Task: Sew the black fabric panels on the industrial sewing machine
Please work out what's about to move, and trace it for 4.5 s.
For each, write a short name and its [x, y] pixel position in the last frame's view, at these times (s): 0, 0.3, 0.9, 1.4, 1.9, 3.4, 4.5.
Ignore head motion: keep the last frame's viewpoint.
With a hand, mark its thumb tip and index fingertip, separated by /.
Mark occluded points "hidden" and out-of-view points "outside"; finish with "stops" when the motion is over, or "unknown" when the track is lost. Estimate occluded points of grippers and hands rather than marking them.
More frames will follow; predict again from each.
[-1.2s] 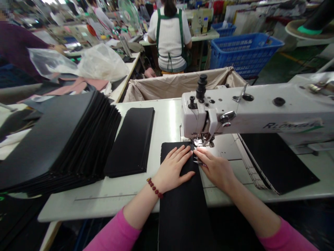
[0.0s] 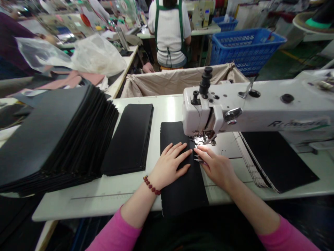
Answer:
black fabric panel: [181, 162] [180, 153] [178, 138] [176, 128] [174, 118] [171, 161] [173, 192]
metal thread snips: [199, 160] [199, 160] [199, 159] [199, 160] [199, 160] [203, 159] [252, 213]
left hand: [188, 165]/[192, 152] [187, 163]/[191, 151] [186, 163]/[191, 151] [186, 161]/[190, 149] [186, 158]/[188, 143] [189, 210]/[193, 181] [225, 206]/[226, 205]
right hand: [203, 161]/[195, 149] [203, 160]/[195, 149] [204, 161]/[195, 150] [205, 162]/[195, 150] [205, 162]/[196, 150] [207, 162]/[198, 150] [250, 217]/[246, 214]

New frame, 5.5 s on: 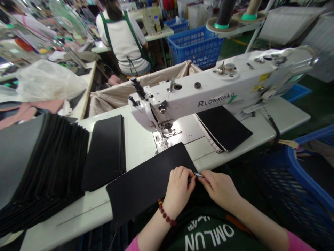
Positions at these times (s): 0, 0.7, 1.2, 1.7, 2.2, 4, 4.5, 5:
black fabric panel: [150, 181] [149, 180] [149, 180] [148, 180] [149, 180] [154, 201] outside outside
metal thread snips: [200, 176] [201, 173] [203, 171] [202, 174] [201, 173] [196, 154] [206, 157] [218, 161]
left hand: [192, 177]/[193, 178] [190, 176]/[192, 177] [190, 176]/[192, 176] [192, 172]/[194, 172] [193, 171]/[195, 172] [72, 222]/[83, 210] outside [9, 197]/[3, 181]
right hand: [202, 179]/[204, 182] [203, 177]/[205, 179] [202, 175]/[204, 179] [203, 177]/[206, 181] [202, 176]/[204, 180] [189, 162]/[189, 158] unknown

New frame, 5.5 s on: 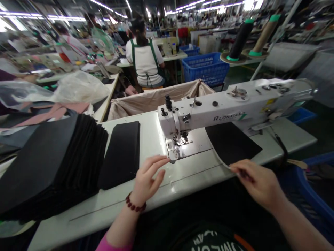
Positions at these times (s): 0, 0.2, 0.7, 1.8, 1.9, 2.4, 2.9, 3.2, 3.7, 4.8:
black fabric panel: [232, 143] [203, 174] [165, 194] [173, 186] [174, 185] [175, 192] [176, 185] [175, 183] stops
metal thread snips: [244, 175] [194, 219] [193, 140] [183, 157] [182, 156] [178, 156] [181, 161] stops
left hand: [163, 171]/[169, 161] [200, 181]/[206, 165] [161, 180]/[165, 166] [176, 171]/[175, 155] [177, 171]/[176, 155] [176, 172]/[175, 157] [174, 160]/[174, 149] stops
right hand: [236, 174]/[231, 170] [198, 219]/[192, 219] [190, 138]/[185, 144] [188, 157]/[179, 150] [186, 157]/[178, 149] [179, 157]/[172, 150] [185, 160]/[176, 152] stops

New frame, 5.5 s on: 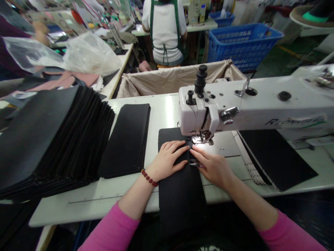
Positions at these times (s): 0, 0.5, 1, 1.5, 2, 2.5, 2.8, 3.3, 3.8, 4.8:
black fabric panel: [180, 173] [179, 158] [176, 144] [173, 131] [172, 121] [172, 118] [172, 118] [171, 119] [171, 177] [173, 185]
metal thread snips: [196, 165] [196, 165] [197, 164] [197, 163] [198, 163] [199, 164] [199, 164] [200, 162] [203, 162] [253, 206]
left hand: [186, 161]/[191, 148] [185, 159]/[191, 149] [184, 158]/[191, 149] [182, 156]/[190, 148] [182, 154]/[188, 145] [183, 153]/[187, 141] [183, 154]/[187, 141] [183, 153]/[183, 136] [164, 230]/[186, 219] [229, 203]/[230, 199]
right hand: [199, 164]/[191, 150] [200, 164]/[191, 151] [200, 164]/[191, 151] [202, 165]/[192, 151] [201, 164]/[192, 152] [202, 164]/[193, 152] [201, 164]/[192, 152] [201, 163]/[193, 152] [203, 164]/[195, 154] [252, 212]/[246, 209]

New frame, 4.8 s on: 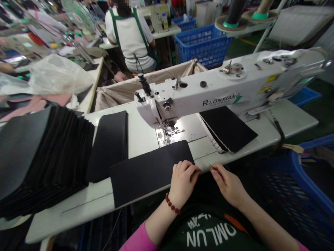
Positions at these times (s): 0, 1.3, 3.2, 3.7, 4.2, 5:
black fabric panel: [151, 172] [145, 175] hidden [13, 158] [11, 159] [11, 159]
black fabric panel: [228, 128] [228, 128] [228, 128] [228, 128] [228, 128] [175, 187]
metal thread snips: [214, 170] [198, 179] hidden [224, 184] [237, 152] [178, 220]
left hand: [198, 173]/[199, 170] [181, 176]/[182, 179] unknown
right hand: [212, 174]/[211, 174] [197, 181]/[201, 183] unknown

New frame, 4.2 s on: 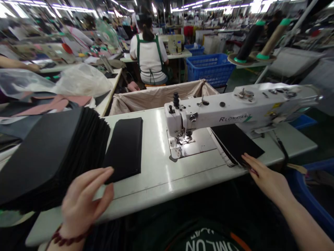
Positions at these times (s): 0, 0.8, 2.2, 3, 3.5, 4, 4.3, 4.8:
black fabric panel: [237, 143] [188, 195] [175, 184] [174, 183] [174, 177] [172, 166] [170, 158] [167, 146]
metal thread snips: [247, 166] [198, 224] [185, 155] stops
left hand: [121, 183]/[123, 173] [198, 178]/[200, 162] [181, 165]/[179, 149] [180, 164]/[179, 148] [179, 163]/[179, 149] [177, 161]/[178, 150] [176, 161]/[178, 150] [174, 159]/[177, 150]
right hand: [250, 169]/[243, 156] [191, 229]/[185, 220] [188, 156]/[181, 148] stops

